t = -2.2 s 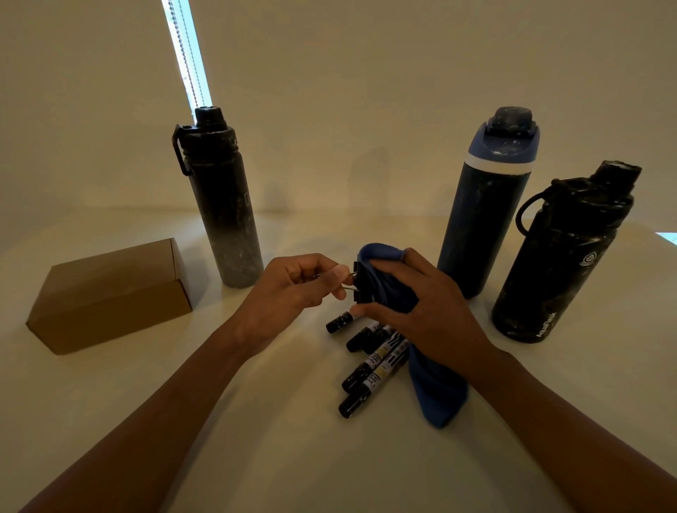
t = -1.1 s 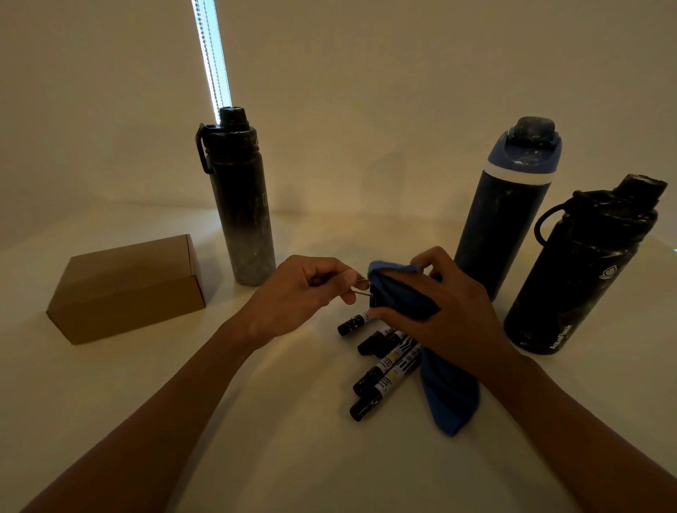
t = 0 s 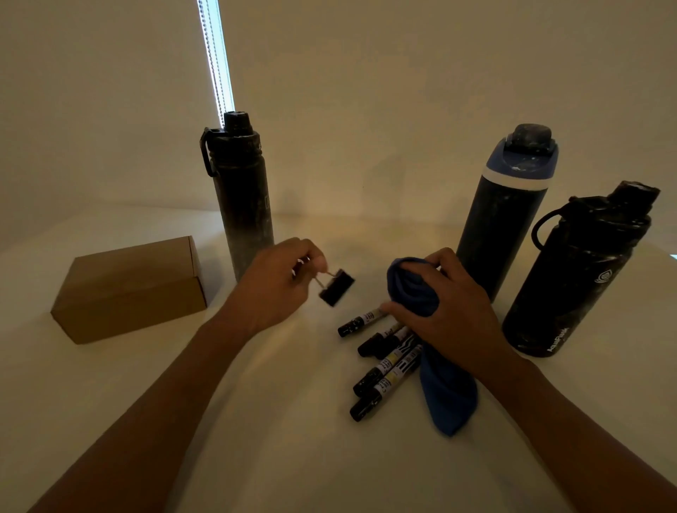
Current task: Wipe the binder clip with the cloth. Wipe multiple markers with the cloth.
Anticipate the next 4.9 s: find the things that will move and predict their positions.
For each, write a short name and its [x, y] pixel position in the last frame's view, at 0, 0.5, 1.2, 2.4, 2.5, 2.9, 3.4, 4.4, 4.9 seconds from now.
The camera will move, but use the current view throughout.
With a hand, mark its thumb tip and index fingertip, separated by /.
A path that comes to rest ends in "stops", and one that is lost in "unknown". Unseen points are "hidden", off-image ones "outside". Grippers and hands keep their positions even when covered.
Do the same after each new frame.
black binder clip: [335, 287] [271, 300] [259, 302] stops
blue cloth: [442, 368] [442, 365] [447, 350] [443, 353] [442, 352] [443, 356] [442, 370] [436, 347] [437, 339]
black marker with white label: [367, 318] [367, 318] [375, 316] [378, 269] [377, 272] [376, 258] [364, 250] [386, 262] [390, 260]
left hand: [317, 263]/[324, 268] [263, 280]/[271, 281] [363, 330]/[345, 315] [341, 278]/[336, 272] [339, 277]/[334, 271] [334, 265]/[326, 239] [368, 269]/[374, 268] [363, 270]/[360, 264] [361, 270]/[360, 265]
right hand: [389, 305]/[404, 262] [415, 284]/[416, 260] [456, 258]/[452, 256] [427, 272]/[430, 247] [423, 277]/[424, 257] [419, 281]/[423, 268] [399, 292]/[405, 279] [422, 271]/[421, 252] [436, 267]/[436, 242]

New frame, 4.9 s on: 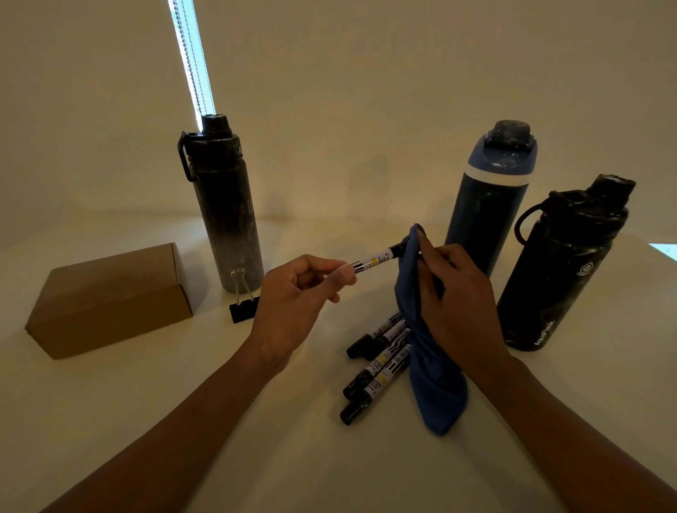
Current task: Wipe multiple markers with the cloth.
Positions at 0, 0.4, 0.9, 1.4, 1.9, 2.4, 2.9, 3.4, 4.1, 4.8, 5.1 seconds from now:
black marker with white label: [372, 261] [366, 269] [368, 277] [367, 279] [370, 284] [370, 286] [367, 285] [373, 287] [373, 288] stops
left hand: [346, 271]/[345, 267] [349, 279]/[345, 271] [350, 288]/[348, 280] [351, 291]/[348, 281] [358, 300]/[350, 289] [361, 304]/[350, 293] [358, 305]/[347, 289] [360, 300]/[359, 289] [363, 301]/[359, 292] [363, 310]/[356, 298] [364, 310]/[356, 297]
right hand: [422, 265]/[421, 241] [412, 262]/[409, 237] [412, 265]/[414, 248] [414, 262]/[412, 254] [419, 260]/[413, 252] [412, 263]/[415, 253] [409, 266]/[414, 254] [405, 270]/[411, 253] [417, 259]/[417, 253] [402, 270]/[411, 261] [403, 270]/[412, 259]

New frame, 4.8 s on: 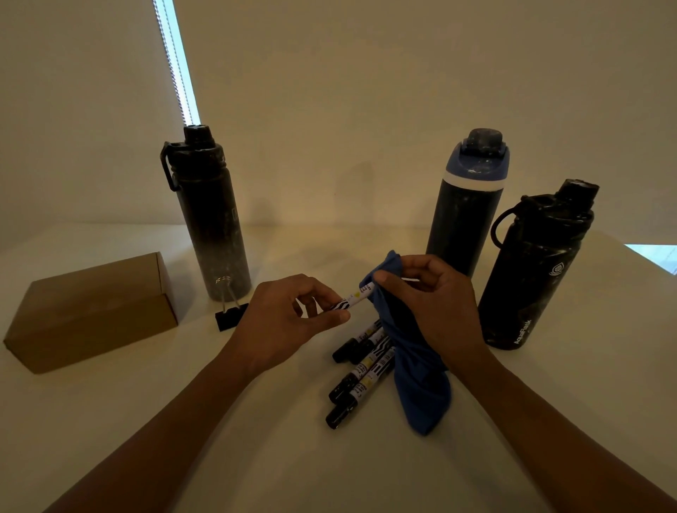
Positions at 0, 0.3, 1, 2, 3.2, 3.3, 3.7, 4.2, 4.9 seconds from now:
blue cloth: [411, 344] [410, 343] [413, 340] [397, 313] [388, 353] [388, 353] [386, 360] [385, 376] [387, 375]
black marker with white label: [355, 297] [356, 297] [354, 291] [347, 251] [342, 317] [346, 317] [342, 303] [339, 284] [330, 282]
left hand: [347, 314]/[340, 303] [348, 314]/[340, 301] [348, 306]/[340, 295] [382, 327]/[377, 296] [336, 280]/[333, 260] [338, 281]/[337, 260] [317, 271]/[315, 258] [326, 274]/[328, 269] [298, 256]/[299, 267]
right hand: [384, 274]/[393, 265] [385, 274]/[394, 263] [410, 254]/[405, 254] [395, 233]/[395, 217] [361, 274]/[355, 269] [360, 272]/[353, 267] [351, 286]/[345, 279] [343, 293]/[349, 296] [345, 316]/[354, 288]

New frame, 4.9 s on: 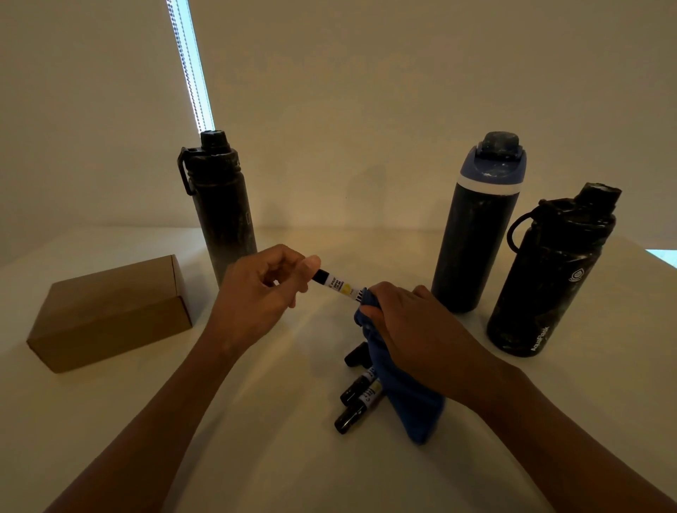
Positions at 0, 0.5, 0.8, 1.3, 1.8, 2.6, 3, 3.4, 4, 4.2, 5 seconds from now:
blue cloth: [401, 381] [400, 377] [407, 373] [403, 367] [409, 353] [408, 352] [405, 353] [422, 344] [417, 350] [417, 349] [413, 346]
black marker with white label: [345, 288] [328, 278] [333, 287] [333, 276] [353, 269] [174, 335] [182, 339] stops
black marker with white label: [378, 340] [378, 340] [378, 340] [378, 340] [378, 340] [378, 340] [378, 340] [378, 340] [378, 340] [377, 338] [354, 297]
left hand: [312, 260]/[312, 271] [289, 246]/[293, 264] [300, 252]/[305, 269] [293, 247]/[295, 255] [317, 273]/[315, 257] [184, 265]/[201, 265] [202, 280]/[193, 268] [286, 290]/[282, 290] [366, 344]/[355, 333] [358, 358]/[344, 343] [317, 274]/[320, 270]
right hand: [358, 321]/[367, 292] [373, 309]/[367, 298] [393, 324]/[380, 307] [382, 296]/[371, 298] [406, 281]/[408, 273] [403, 280]/[403, 277] [402, 282]/[403, 275] [435, 254]/[434, 250] [416, 269]/[414, 267] [416, 270]/[420, 269] [411, 270]/[400, 276]

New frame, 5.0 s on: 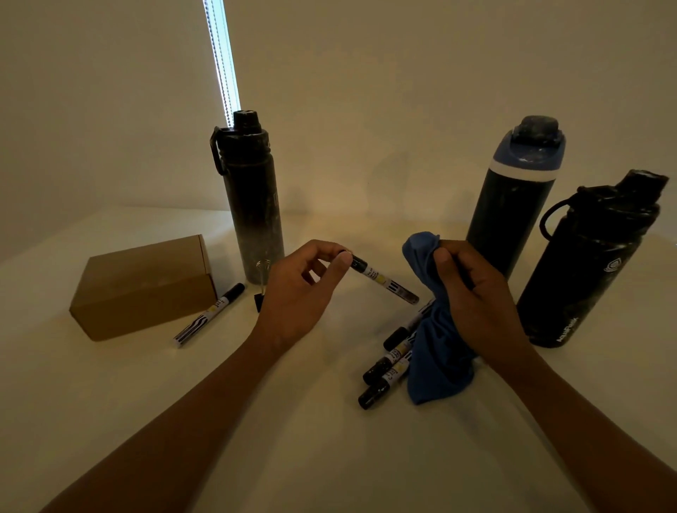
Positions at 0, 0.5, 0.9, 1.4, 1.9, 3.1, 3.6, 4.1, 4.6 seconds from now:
blue cloth: [438, 330] [428, 365] [426, 377] [429, 377] [430, 374] [428, 373] [439, 316] [435, 328] [437, 330]
black marker with white label: [381, 279] [378, 267] [375, 267] [376, 265] [374, 267] [357, 246] [380, 265] [388, 288] [389, 289]
left hand: [344, 255]/[346, 253] [356, 257]/[360, 253] [356, 256]/[360, 257] [331, 243]/[339, 247] [340, 246]/[347, 248] [367, 258]/[377, 257] [382, 278]/[377, 297] [389, 298]/[373, 314] [387, 300]/[370, 311]
right hand: [439, 254]/[427, 261] [394, 283]/[389, 262] [393, 284]/[389, 269] [398, 285]/[399, 284] [389, 283]/[392, 287] [394, 287]/[396, 289] [447, 250]/[431, 243] [421, 267]/[421, 250] [421, 269]/[422, 254]

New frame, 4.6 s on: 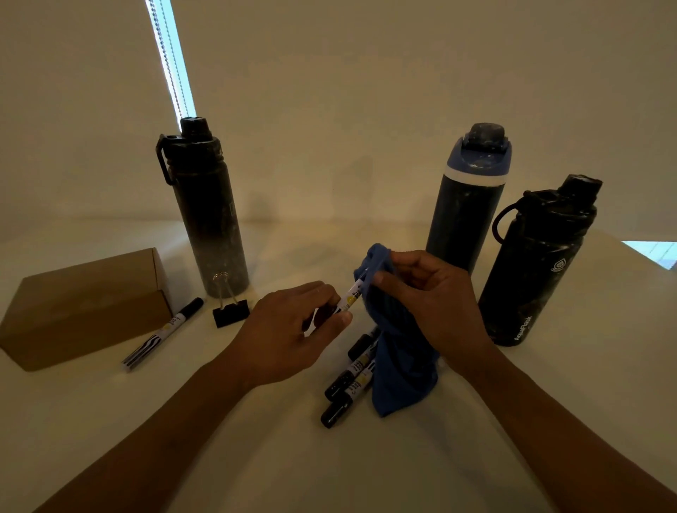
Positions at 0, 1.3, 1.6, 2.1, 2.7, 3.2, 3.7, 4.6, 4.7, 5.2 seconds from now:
left hand: [347, 309]/[331, 321] [348, 308]/[329, 309] [348, 311]/[331, 310] [351, 314]/[337, 308] [343, 309]/[328, 303] [339, 309]/[326, 300] [337, 314]/[326, 301] [349, 312]/[331, 313] stops
right hand: [381, 276]/[381, 260] [372, 280]/[381, 246] [384, 276]/[382, 246] [391, 270]/[386, 264] [390, 261]/[395, 254] [390, 266]/[387, 254] [392, 267]/[387, 255] [402, 264]/[390, 258] [398, 262]/[388, 252] [396, 264]/[392, 261]

